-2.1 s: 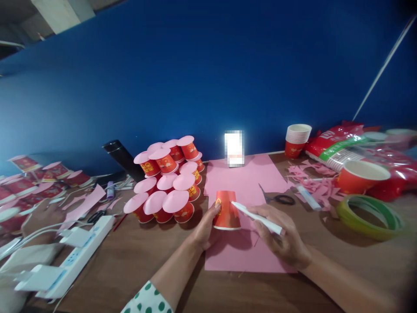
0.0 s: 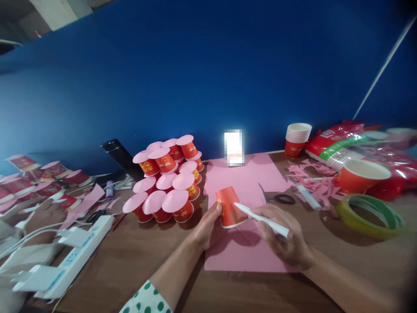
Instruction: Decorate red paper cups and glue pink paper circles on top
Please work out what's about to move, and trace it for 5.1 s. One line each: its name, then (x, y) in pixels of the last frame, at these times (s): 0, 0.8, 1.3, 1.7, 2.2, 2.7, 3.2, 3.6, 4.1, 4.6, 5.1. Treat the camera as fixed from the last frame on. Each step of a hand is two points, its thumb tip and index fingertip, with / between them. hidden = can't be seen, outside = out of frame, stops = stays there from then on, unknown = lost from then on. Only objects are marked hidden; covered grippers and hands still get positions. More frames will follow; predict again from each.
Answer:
white marker pen: (262, 220) (261, 215) (261, 215) (261, 218) (262, 218) (261, 217) (262, 217) (262, 217) (261, 219) (261, 218) (264, 201)
right hand: (262, 224)/(253, 215) (263, 218)/(253, 211) (262, 219)/(253, 210) (261, 221)/(252, 212) (262, 221)/(252, 213) (261, 221)/(251, 212) (262, 221)/(252, 212) (263, 220)/(252, 213) (261, 221)/(251, 213) (260, 221)/(251, 213) (260, 210)/(252, 199)

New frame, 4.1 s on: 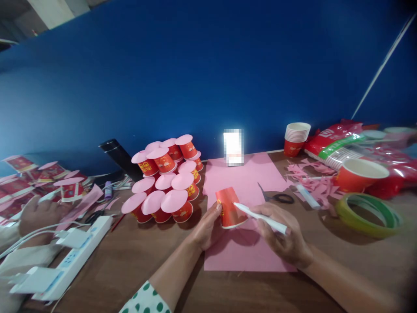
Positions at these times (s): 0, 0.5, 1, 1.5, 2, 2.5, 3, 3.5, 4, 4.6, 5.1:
red paper cup with gold print: (230, 208) (231, 209) (230, 208) (226, 204) (227, 198) (230, 198) (232, 203) (216, 205) (210, 228) (212, 230) (212, 230)
white marker pen: (261, 218) (261, 217) (263, 201) (253, 203) (255, 201) (252, 203) (256, 203) (275, 193) (288, 180) (288, 191) (296, 180)
left hand: (222, 203)/(234, 198) (222, 205)/(234, 200) (222, 204)/(231, 199) (222, 205)/(224, 192) (229, 212)/(215, 188) (234, 215)/(214, 188) (237, 218)/(222, 191) (222, 219)/(207, 196) (215, 244)/(200, 214) (220, 251)/(197, 212) (218, 248)/(197, 212)
right hand: (261, 221)/(251, 213) (260, 220)/(250, 212) (259, 209)/(252, 199) (243, 219)/(244, 202) (250, 208)/(247, 199) (247, 210)/(243, 199) (252, 209)/(243, 198) (259, 199)/(259, 183) (292, 192)/(277, 176) (293, 199)/(280, 179) (299, 187)/(291, 171)

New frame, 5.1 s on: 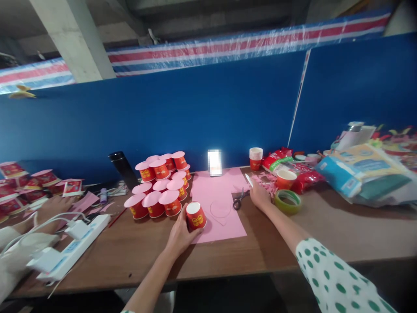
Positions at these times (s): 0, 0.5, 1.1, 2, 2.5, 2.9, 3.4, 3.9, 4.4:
black-handled scissors: (239, 199) (239, 199) (239, 199) (239, 199) (251, 205) stops
left hand: (200, 227)/(186, 203) (200, 227)/(187, 203) (200, 227)/(187, 204) (201, 226)/(189, 204) (201, 226)/(189, 204) (200, 226)/(189, 206) (200, 226)/(186, 203) (196, 221)/(184, 203) (191, 218)/(183, 204)
right hand: (254, 187)/(250, 178) (256, 186)/(251, 179) (250, 196)/(249, 197) (238, 204)/(244, 189) (256, 210)/(253, 204) (253, 195)/(253, 191) (252, 191)/(253, 186) (262, 179)/(262, 177) (259, 172)/(258, 173)

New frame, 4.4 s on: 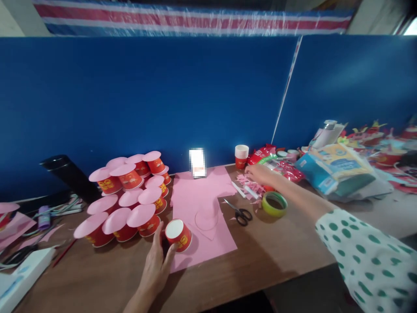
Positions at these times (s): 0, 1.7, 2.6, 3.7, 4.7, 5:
white marker pen: (238, 190) (237, 187) (195, 236) (212, 240) (212, 239) (210, 235)
left hand: (173, 241)/(162, 222) (163, 241)/(155, 223) (202, 239)/(207, 235) (213, 250)/(217, 250) (214, 246)/(219, 259) (212, 246)/(217, 251)
right hand: (248, 175)/(246, 176) (244, 190)/(243, 191) (225, 222)/(221, 224) (222, 215)/(221, 214) (215, 227)/(219, 232) (212, 222)/(213, 228)

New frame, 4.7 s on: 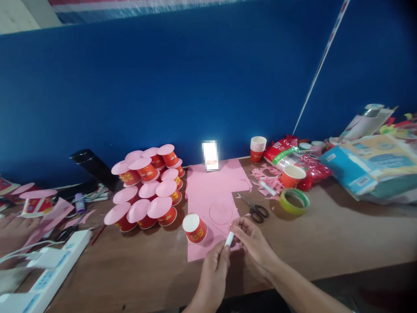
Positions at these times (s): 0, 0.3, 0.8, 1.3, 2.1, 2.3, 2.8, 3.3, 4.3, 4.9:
white marker pen: (229, 239) (226, 235) (243, 211) (256, 193) stops
white and blue glue stick: (268, 188) (268, 188) hidden hidden (232, 240) (240, 267) (229, 252) (231, 260) (239, 201) (249, 207)
right hand: (231, 226)/(234, 229) (227, 220)/(228, 225) (245, 185)/(246, 182) (261, 184)/(257, 175) (234, 213)/(229, 216) (255, 187)/(250, 190) (245, 206)/(241, 201) (239, 216)/(235, 203) (238, 210)/(235, 195) (250, 214)/(243, 201)

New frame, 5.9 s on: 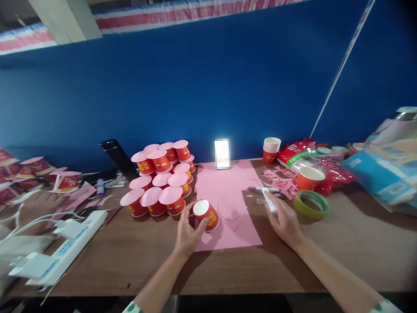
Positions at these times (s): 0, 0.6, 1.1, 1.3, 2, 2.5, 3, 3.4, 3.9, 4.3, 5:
white and blue glue stick: (270, 201) (262, 199) (264, 199) (264, 198) (259, 193) (259, 188) (265, 186) (264, 187) (242, 194) (227, 209) (223, 214)
right hand: (268, 207)/(265, 192) (267, 206)/(256, 194) (268, 206)/(259, 193) (269, 206)/(259, 193) (261, 201)/(251, 192) (259, 196)/(252, 187) (261, 192)/(257, 185) (260, 194)/(257, 185) (242, 198)/(239, 188) (227, 211)/(225, 205) (222, 217)/(220, 210)

